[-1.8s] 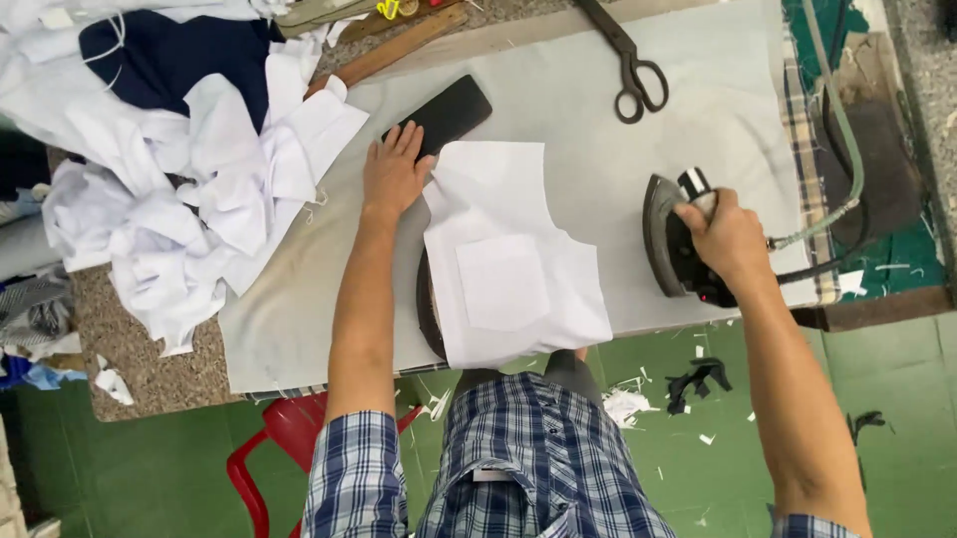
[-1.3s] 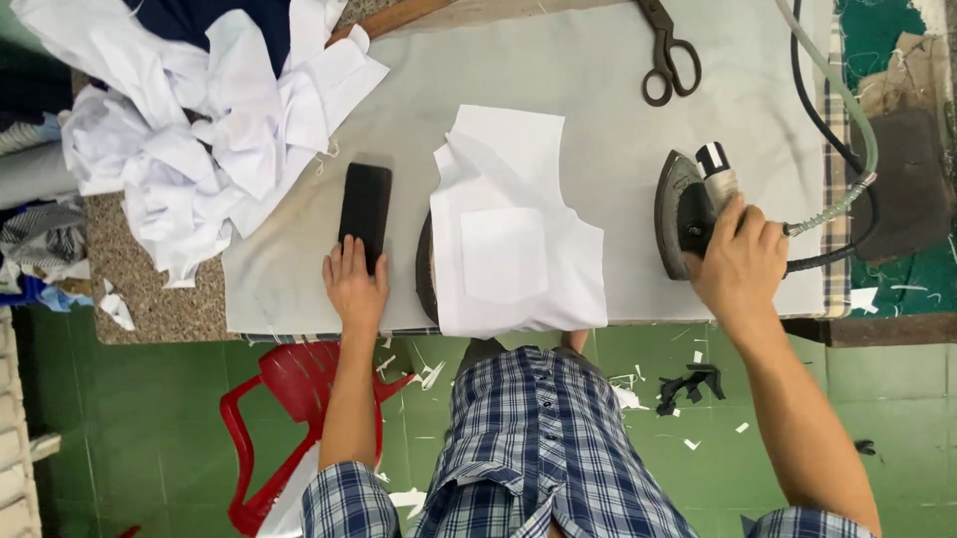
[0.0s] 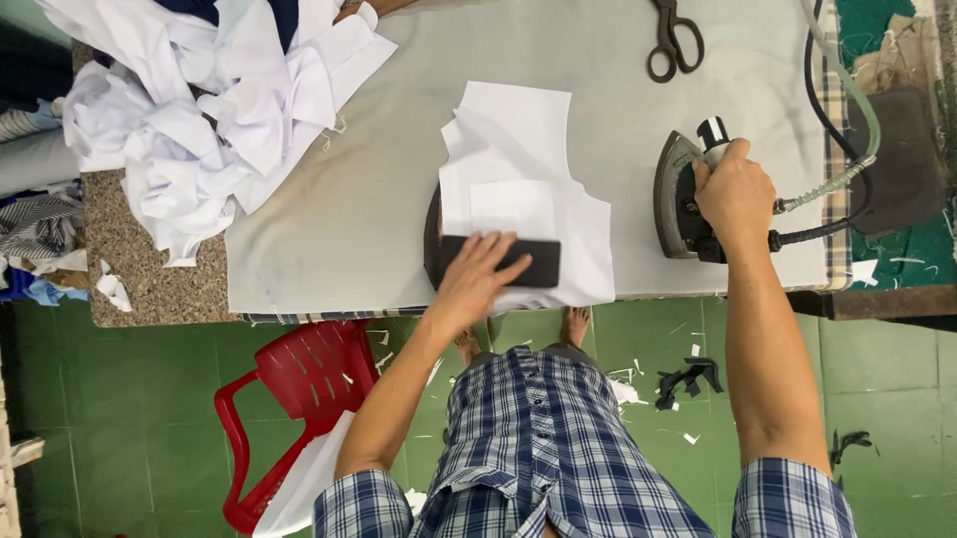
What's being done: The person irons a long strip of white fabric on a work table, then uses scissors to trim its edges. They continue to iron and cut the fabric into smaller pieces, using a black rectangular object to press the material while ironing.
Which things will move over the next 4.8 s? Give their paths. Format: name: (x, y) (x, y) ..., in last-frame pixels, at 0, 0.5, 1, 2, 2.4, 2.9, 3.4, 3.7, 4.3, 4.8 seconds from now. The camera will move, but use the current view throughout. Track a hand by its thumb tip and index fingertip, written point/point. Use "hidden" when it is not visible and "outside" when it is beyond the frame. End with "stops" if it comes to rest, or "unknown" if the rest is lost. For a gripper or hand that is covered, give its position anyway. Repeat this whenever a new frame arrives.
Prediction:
black rectangular pressing block: (499, 262) (449, 243) (348, 235) stops
steam iron with hose: (700, 197) (696, 196) (704, 182) (704, 182) (704, 182) (704, 182) (702, 181) (690, 195) (479, 248) (472, 223)
white fabric panel with pocket: (519, 197) (519, 197) (519, 197) (502, 210) (503, 207) (493, 193) stops
left hand: (507, 294)/(532, 264) (463, 268)/(476, 233) (437, 279)/(412, 261) (478, 273)/(459, 243) (509, 257)/(476, 210) (508, 255)/(479, 211) (463, 308)/(425, 286) (444, 299)/(402, 276) (472, 292)/(415, 250) (473, 290)/(418, 247)
right hand: (699, 165)/(730, 166) (696, 164)/(732, 160) (647, 200)/(662, 188) (560, 279)/(581, 247) (519, 283)/(545, 236) (674, 226)/(736, 187) (706, 147)/(732, 131) (672, 172)/(686, 153) (447, 235)/(475, 222) (438, 190)/(469, 190)

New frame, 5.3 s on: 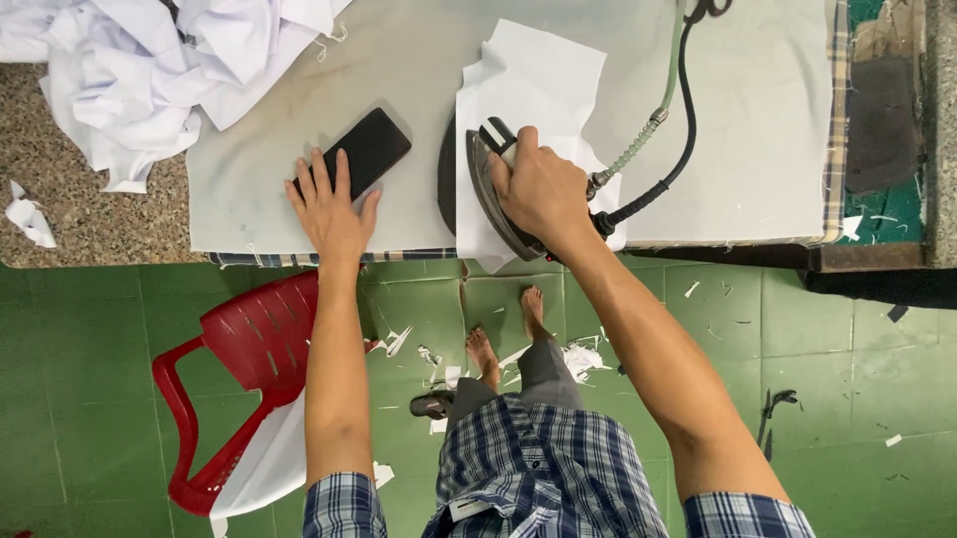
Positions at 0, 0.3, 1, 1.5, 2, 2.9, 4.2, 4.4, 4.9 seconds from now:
black rectangular pressing block: (353, 161) (370, 202) (503, 240) (506, 231) (505, 236) (507, 235) (493, 120) (491, 124) (491, 137)
steam iron with hose: (523, 191) (528, 196) (511, 135) (507, 127) (533, 141) (517, 105) (700, 125) (707, 125) (696, 129)
left hand: (376, 188)/(339, 151) (391, 223)/(353, 193) (523, 256)/(500, 225) (524, 247)/(502, 221) (528, 253)/(502, 225) (527, 250)/(505, 222) (501, 129)/(489, 105) (499, 134)/(486, 106) (519, 151)/(488, 122)
right hand: (494, 156)/(524, 157) (496, 165)/(523, 156) (467, 150)/(486, 129) (461, 150)/(481, 122) (492, 157)/(512, 125) (474, 114)/(491, 85) (701, 97)/(737, 74) (729, 146)/(733, 114) (687, 105)/(720, 94)

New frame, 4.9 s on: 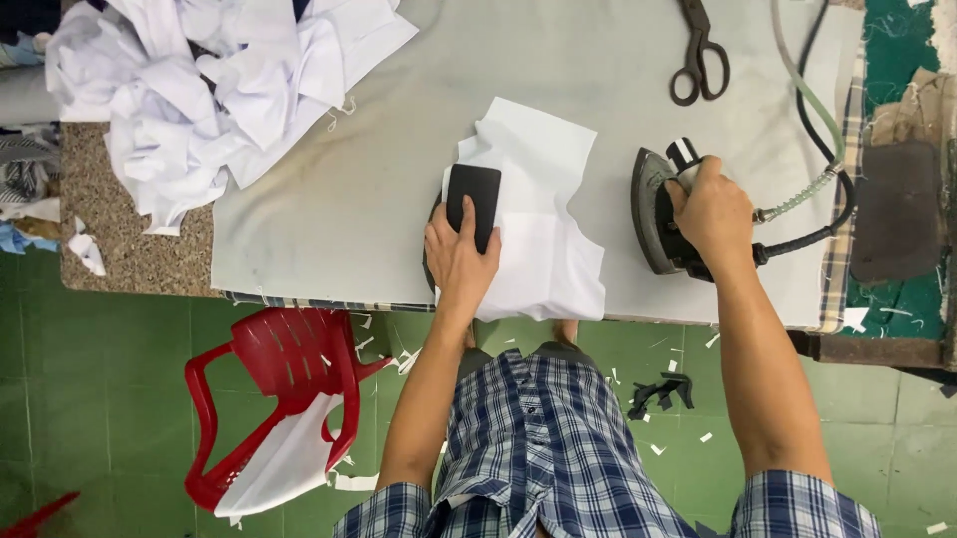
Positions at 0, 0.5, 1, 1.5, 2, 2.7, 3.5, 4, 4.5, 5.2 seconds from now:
black rectangular pressing block: (471, 214) (467, 203) (330, 235) (318, 233) stops
steam iron with hose: (682, 212) (679, 209) (681, 207) (680, 201) (683, 200) (683, 200) (683, 200) (682, 197) (597, 226) (476, 217)
white fabric panel with pocket: (528, 211) (528, 211) (528, 211) (514, 210) (490, 210) (492, 217) (495, 214) (487, 216) (484, 204) (484, 204)
left hand: (495, 229)/(468, 200) (490, 220)/(466, 190) (350, 233)/(327, 214) (452, 181)/(451, 185) (411, 234)/(400, 233) (430, 311)/(409, 284) (511, 267)/(476, 225) (585, 317)/(562, 270) (464, 279)/(417, 244) (477, 295)/(425, 249)
right hand: (672, 189)/(707, 180) (673, 186)/(708, 180) (673, 183)/(708, 179) (672, 177)/(707, 169) (650, 176)/(671, 150) (580, 295)/(595, 276) (553, 264)/(576, 227) (706, 229)/(720, 188) (570, 234)/(582, 182) (430, 231)/(446, 207)

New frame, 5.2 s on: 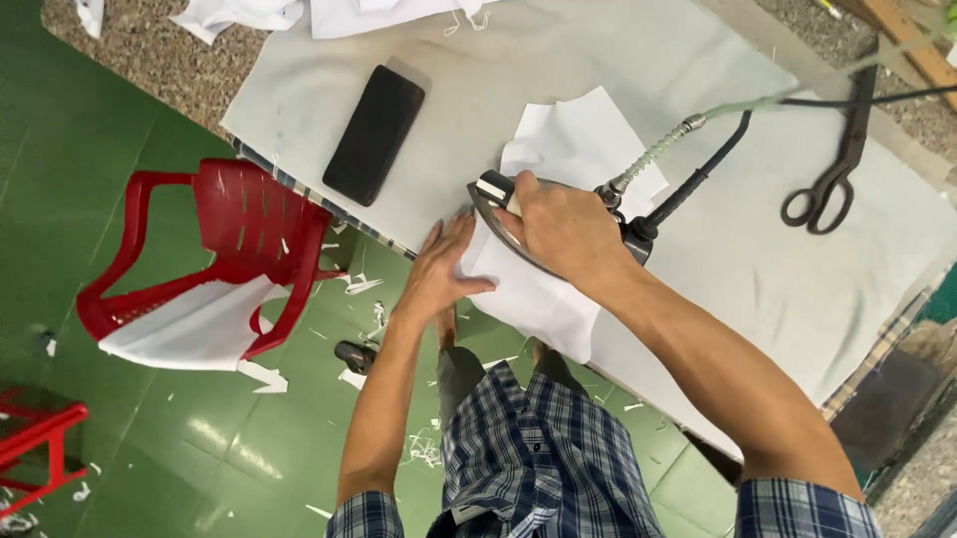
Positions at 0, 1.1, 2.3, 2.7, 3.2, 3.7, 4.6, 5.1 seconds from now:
black rectangular pressing block: (374, 134) (374, 134) (374, 134) (374, 134) (374, 134) (374, 134) (409, 146) (578, 246)
steam iron with hose: (550, 224) (598, 249) (640, 272) (647, 275) (655, 281) (657, 288) (730, 341) (718, 334)
left hand: (498, 292)/(473, 219) (497, 292)/(473, 220) (497, 290)/(472, 221) (497, 290)/(472, 219) (498, 292)/(472, 221) (495, 291)/(473, 222) (421, 171)/(417, 124) (568, 273)/(604, 270)
right hand: (506, 216)/(532, 200) (557, 251)/(587, 237) (617, 277)/(641, 257) (624, 282)/(649, 259) (637, 288)/(659, 265) (644, 294)/(667, 272) (717, 368)/(784, 359) (735, 312)/(771, 325)

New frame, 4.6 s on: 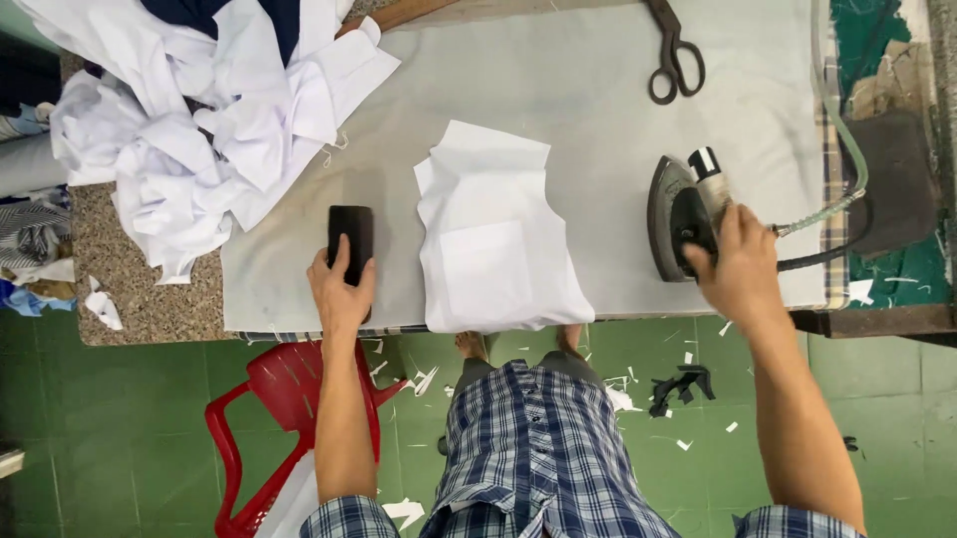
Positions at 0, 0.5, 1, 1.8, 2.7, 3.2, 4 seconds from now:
black rectangular pressing block: (350, 254) (512, 236) (505, 229) (500, 226) (318, 259) stops
steam iron with hose: (694, 221) (691, 222) (685, 208) (686, 204) (679, 184) (688, 185) (688, 185)
left hand: (369, 265)/(345, 237) (522, 260)/(545, 239) (515, 254)/(534, 231) (513, 251)/(533, 227) (367, 259)/(346, 242) (419, 244)/(401, 238) (491, 250)/(468, 213)
right hand: (688, 250)/(735, 204) (679, 197)/(717, 185) (678, 183)/(711, 175) (677, 180)/(711, 172) (653, 138)/(684, 108) (518, 168)/(550, 152) (598, 168)/(616, 138)

